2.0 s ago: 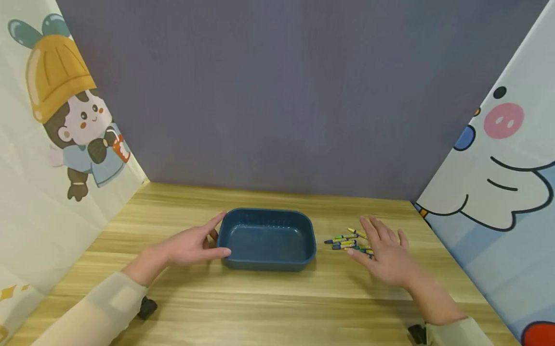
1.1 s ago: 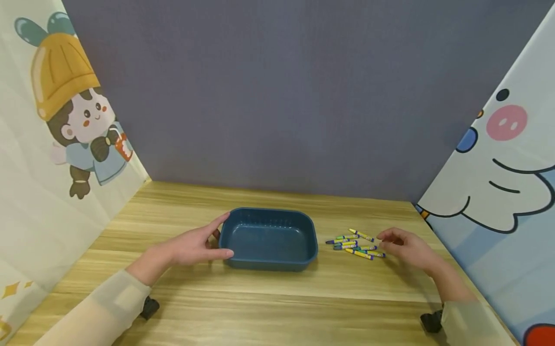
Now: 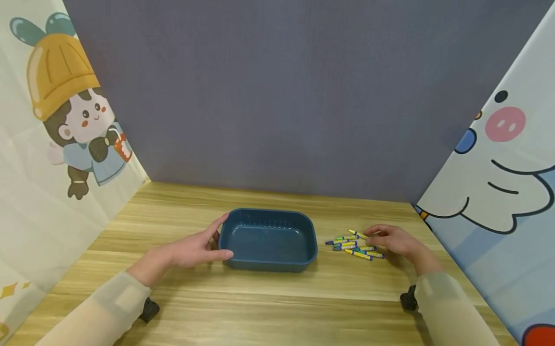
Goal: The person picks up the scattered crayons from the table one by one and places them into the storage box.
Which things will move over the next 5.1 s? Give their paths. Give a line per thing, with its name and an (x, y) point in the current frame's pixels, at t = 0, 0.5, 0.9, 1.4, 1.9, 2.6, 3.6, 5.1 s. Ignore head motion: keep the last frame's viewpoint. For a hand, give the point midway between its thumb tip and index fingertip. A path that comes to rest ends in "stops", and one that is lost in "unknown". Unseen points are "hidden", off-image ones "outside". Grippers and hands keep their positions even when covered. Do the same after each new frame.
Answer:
yellow crayon: (360, 235) (360, 235) (362, 234) (363, 228) (343, 220) (313, 216) (273, 217) (247, 235)
right hand: (369, 239) (370, 239) (371, 238) (373, 233) (352, 224) (321, 221) (281, 222) (253, 236)

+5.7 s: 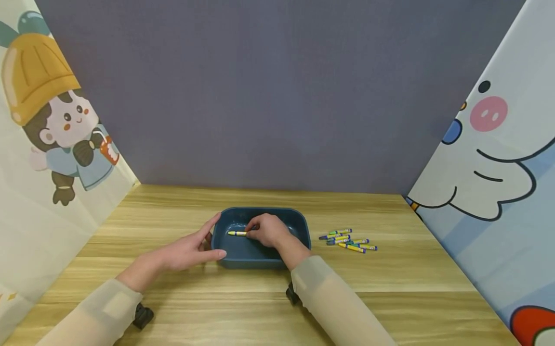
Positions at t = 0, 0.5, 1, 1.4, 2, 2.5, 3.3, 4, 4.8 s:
right hand: (247, 235) (246, 235) (246, 233) (244, 226) (280, 215) (314, 229) (368, 239) (372, 250) (371, 249)

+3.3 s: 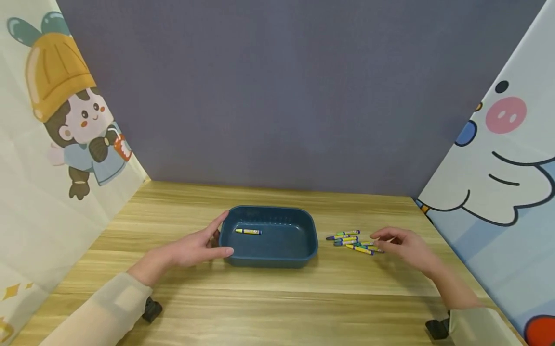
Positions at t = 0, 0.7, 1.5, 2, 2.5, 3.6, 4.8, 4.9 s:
green crayon: (372, 247) (373, 247) (372, 248) (371, 241) (355, 237) (314, 222) (264, 226) (261, 227)
right hand: (376, 241) (381, 252) (380, 251) (381, 246) (363, 241) (323, 227) (271, 230) (268, 230)

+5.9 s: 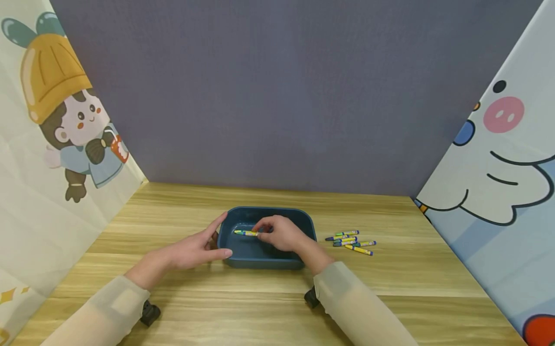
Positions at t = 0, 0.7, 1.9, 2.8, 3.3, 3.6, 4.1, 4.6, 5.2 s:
right hand: (256, 237) (256, 241) (257, 241) (257, 238) (260, 225) (282, 219) (337, 227) (371, 239) (373, 246)

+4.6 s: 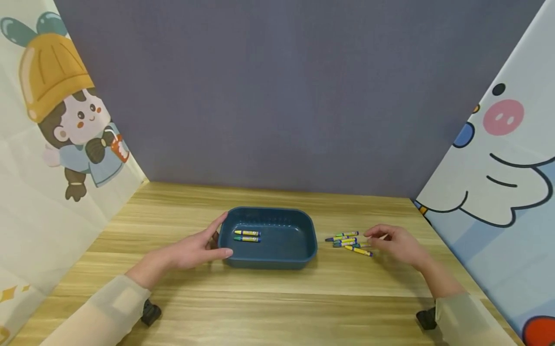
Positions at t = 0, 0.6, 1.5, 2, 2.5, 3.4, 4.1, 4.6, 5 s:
dark teal crayon: (362, 245) (364, 244) (364, 245) (366, 237) (347, 228) (307, 226) (278, 230) (264, 231) (260, 232)
right hand: (370, 240) (373, 247) (373, 246) (376, 240) (357, 232) (318, 230) (287, 233) (272, 233) (267, 236)

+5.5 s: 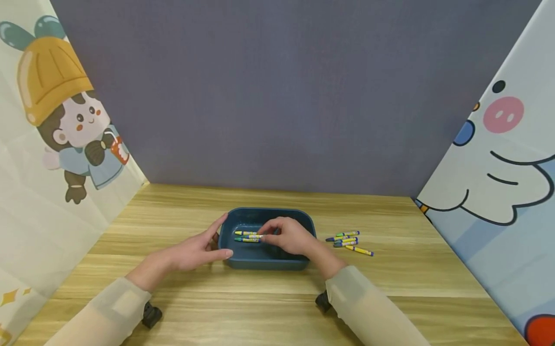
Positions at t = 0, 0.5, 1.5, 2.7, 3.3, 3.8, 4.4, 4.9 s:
dark teal crayon: (254, 236) (254, 246) (248, 243) stops
right hand: (261, 239) (260, 248) (257, 246) (257, 249) (257, 244) (267, 230) (320, 229) (353, 239)

